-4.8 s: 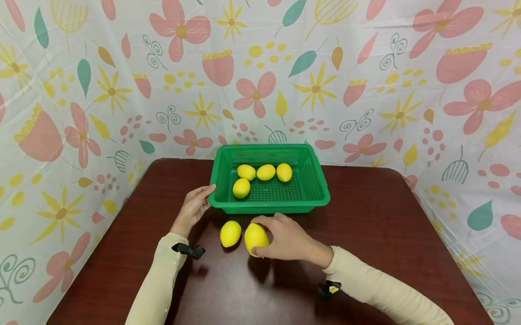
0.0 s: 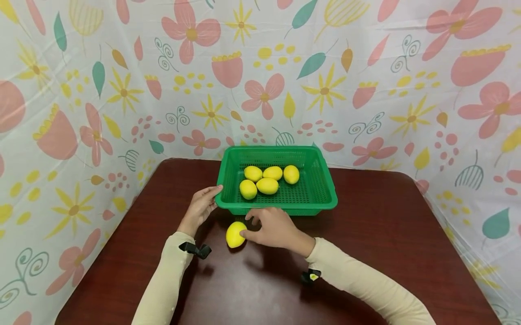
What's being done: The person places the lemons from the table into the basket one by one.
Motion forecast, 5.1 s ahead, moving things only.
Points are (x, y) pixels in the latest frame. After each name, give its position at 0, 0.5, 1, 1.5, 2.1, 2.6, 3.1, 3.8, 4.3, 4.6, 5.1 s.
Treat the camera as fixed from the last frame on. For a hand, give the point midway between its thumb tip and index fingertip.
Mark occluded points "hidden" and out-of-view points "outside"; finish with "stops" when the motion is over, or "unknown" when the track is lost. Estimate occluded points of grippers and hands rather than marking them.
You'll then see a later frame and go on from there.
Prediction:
yellow lemon: (236, 235) (236, 235) (235, 235) (235, 234) (238, 232) (255, 212) (279, 189) (290, 174) (289, 180) (291, 184) (290, 188)
right hand: (252, 227) (244, 231) (241, 231) (241, 234) (242, 232) (258, 213) (280, 188) (292, 175) (294, 180) (296, 185) (295, 189)

